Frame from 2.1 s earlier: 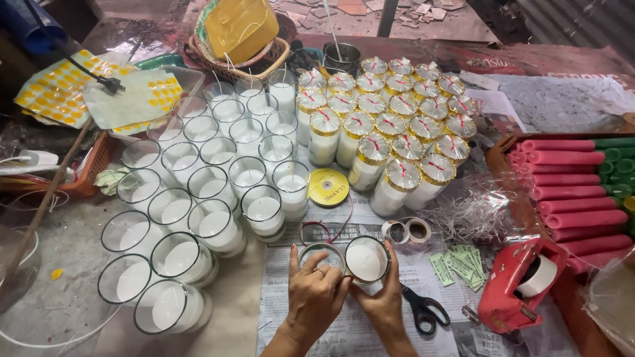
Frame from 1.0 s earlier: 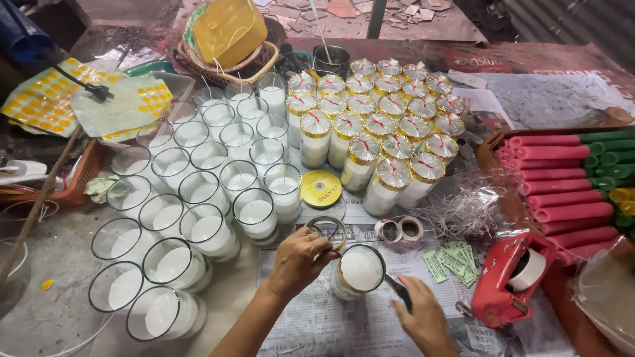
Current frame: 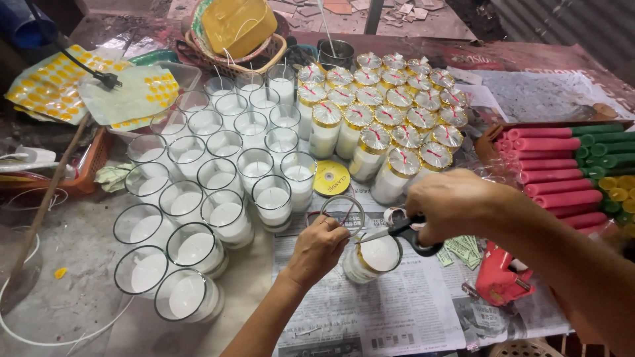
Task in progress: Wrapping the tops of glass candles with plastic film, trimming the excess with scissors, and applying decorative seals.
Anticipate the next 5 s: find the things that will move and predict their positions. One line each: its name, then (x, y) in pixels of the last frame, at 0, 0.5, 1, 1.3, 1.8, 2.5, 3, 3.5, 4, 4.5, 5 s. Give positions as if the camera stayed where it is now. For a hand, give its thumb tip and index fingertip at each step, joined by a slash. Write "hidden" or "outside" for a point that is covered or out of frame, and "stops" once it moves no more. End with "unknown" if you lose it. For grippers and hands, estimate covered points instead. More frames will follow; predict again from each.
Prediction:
white glass candle with gold rim: (374, 257) (374, 257) (374, 257) (374, 257) (374, 257) (369, 251) (357, 238) stops
thin roll of gold tape: (342, 215) (342, 213) (340, 215) (339, 212) (291, 251) stops
black-handled scissors: (405, 231) (386, 231) (376, 231) (375, 234) (414, 234) (410, 262) stops
left hand: (347, 238)/(345, 240) (347, 236)/(342, 241) (348, 237)/(342, 242) (346, 235)/(340, 240) (304, 273)/(304, 259) (375, 274)/(358, 223) (367, 263)/(336, 212) (345, 246)/(347, 215) (331, 247)/(335, 220) (306, 266)/(310, 241) (301, 277)/(306, 253)
right hand: (422, 237)/(421, 225) (393, 233)/(395, 216) (375, 219)/(372, 214) (374, 220)/(371, 215) (424, 249)/(422, 246) (348, 281)/(374, 252) (363, 268)/(377, 226) (535, 319)/(540, 304) (541, 296)/(546, 289) (516, 274)/(515, 273) (510, 299)/(508, 302)

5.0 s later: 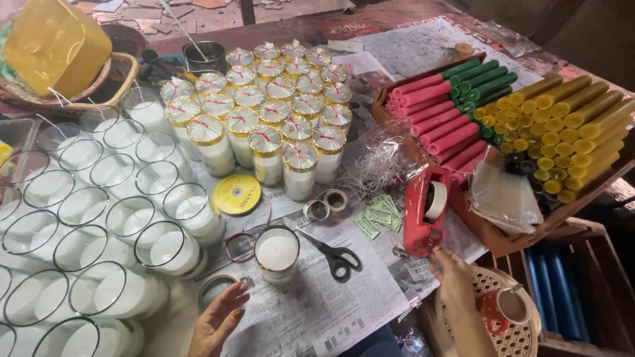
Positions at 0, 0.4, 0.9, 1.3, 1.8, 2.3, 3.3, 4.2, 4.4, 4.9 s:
left hand: (239, 314)/(239, 285) (277, 315)/(281, 306) (298, 284)/(297, 283) (283, 284)/(285, 284) (270, 276)/(270, 274) (270, 269)/(269, 268) (262, 264)/(257, 261) (269, 264)/(274, 270) (282, 268)/(275, 272) (302, 266)/(282, 262)
right hand: (437, 250)/(437, 252) (378, 253)/(369, 259) (327, 254)/(318, 253) (311, 287)/(306, 269) (298, 271)/(298, 269) (297, 265)/(303, 259) (302, 262)/(309, 246) (287, 269)/(295, 267) (324, 261)/(319, 237) (446, 219)/(446, 221)

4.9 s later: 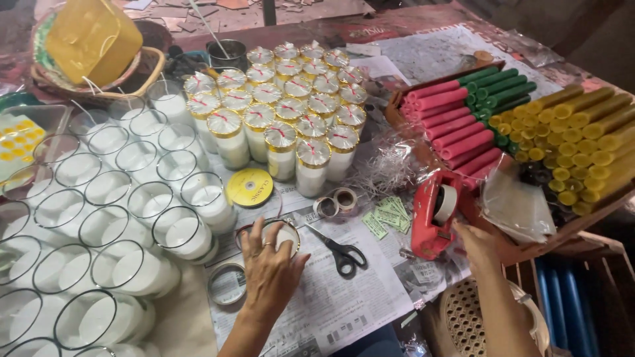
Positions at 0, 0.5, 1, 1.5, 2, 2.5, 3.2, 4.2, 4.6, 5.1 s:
left hand: (308, 257)/(289, 252) (263, 271)/(256, 264) (275, 270)/(244, 239) (265, 279)/(257, 241) (276, 281)/(274, 283) (266, 286)/(266, 285) (267, 264)/(264, 262) (266, 250)/(265, 249) (276, 267)/(279, 255) (289, 258)/(279, 257)
right hand: (455, 223)/(455, 226) (456, 225)/(458, 222) (411, 249)/(414, 249) (313, 263)/(308, 274) (322, 245)/(313, 245) (297, 279)/(292, 265) (299, 264)/(298, 263) (316, 248)/(314, 243) (297, 265)/(293, 256) (296, 262)/(295, 253)

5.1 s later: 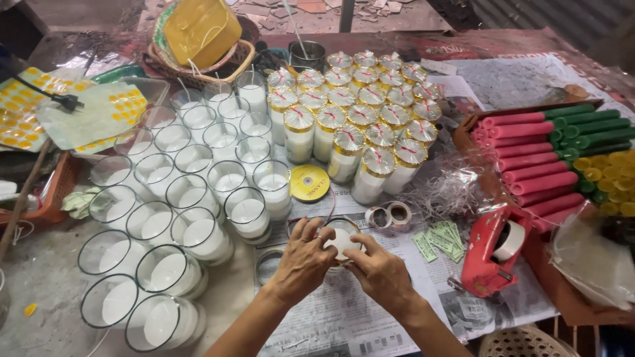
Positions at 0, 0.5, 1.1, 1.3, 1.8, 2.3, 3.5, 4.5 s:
left hand: (339, 258)/(329, 254) (344, 247)/(338, 251) (318, 257)/(312, 242) (315, 257)/(310, 243) (343, 262)/(319, 212) (300, 271)/(306, 256) (319, 266)/(316, 261) (323, 250)/(322, 248)
right hand: (345, 262)/(346, 253) (521, 268)/(520, 267) (518, 281)/(521, 281) (490, 302)/(492, 302) (421, 286)/(416, 284) (354, 264)/(354, 279) (352, 266)/(351, 266) (355, 252)/(363, 244)

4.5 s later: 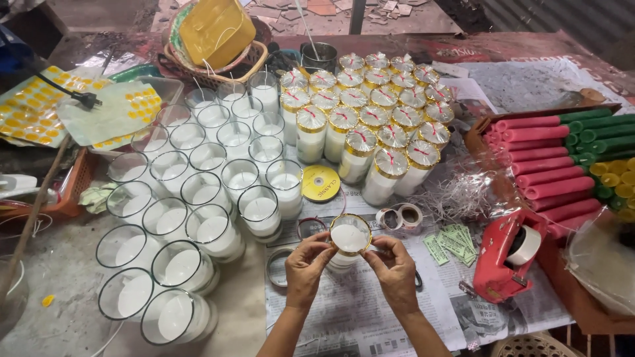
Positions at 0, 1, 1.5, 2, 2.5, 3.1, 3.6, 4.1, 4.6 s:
left hand: (334, 250)/(333, 248) (341, 249)/(341, 256) (351, 254)/(340, 260) (355, 262)/(342, 241) (318, 261)/(312, 245) (353, 262)/(333, 215) (333, 273)/(327, 264) (351, 279)/(348, 280) (336, 267)/(334, 265)
right hand: (365, 253)/(374, 245) (351, 256)/(353, 257) (434, 252)/(436, 238) (517, 266)/(515, 273) (509, 306)/(509, 307) (416, 279)/(405, 285) (368, 266)/(361, 281) (392, 262)/(375, 264) (365, 267)/(365, 270)

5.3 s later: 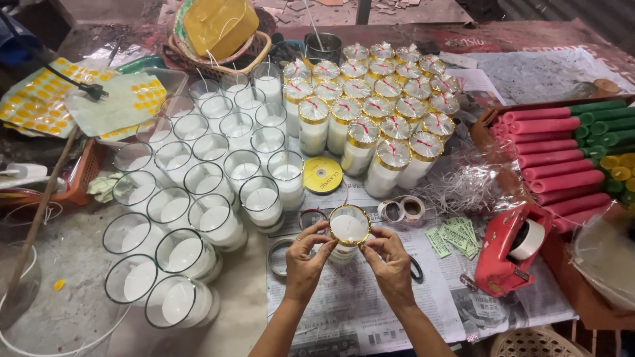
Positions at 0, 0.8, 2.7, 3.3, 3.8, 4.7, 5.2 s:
clear plastic film sheet: hidden hidden (602, 247) (619, 268) (431, 236) (347, 254) (338, 269)
right hand: (363, 247)/(363, 245) (356, 250)/(354, 242) (571, 200)/(575, 203) outside (462, 255)/(424, 242) (396, 260)/(377, 250) (385, 262)/(386, 265)

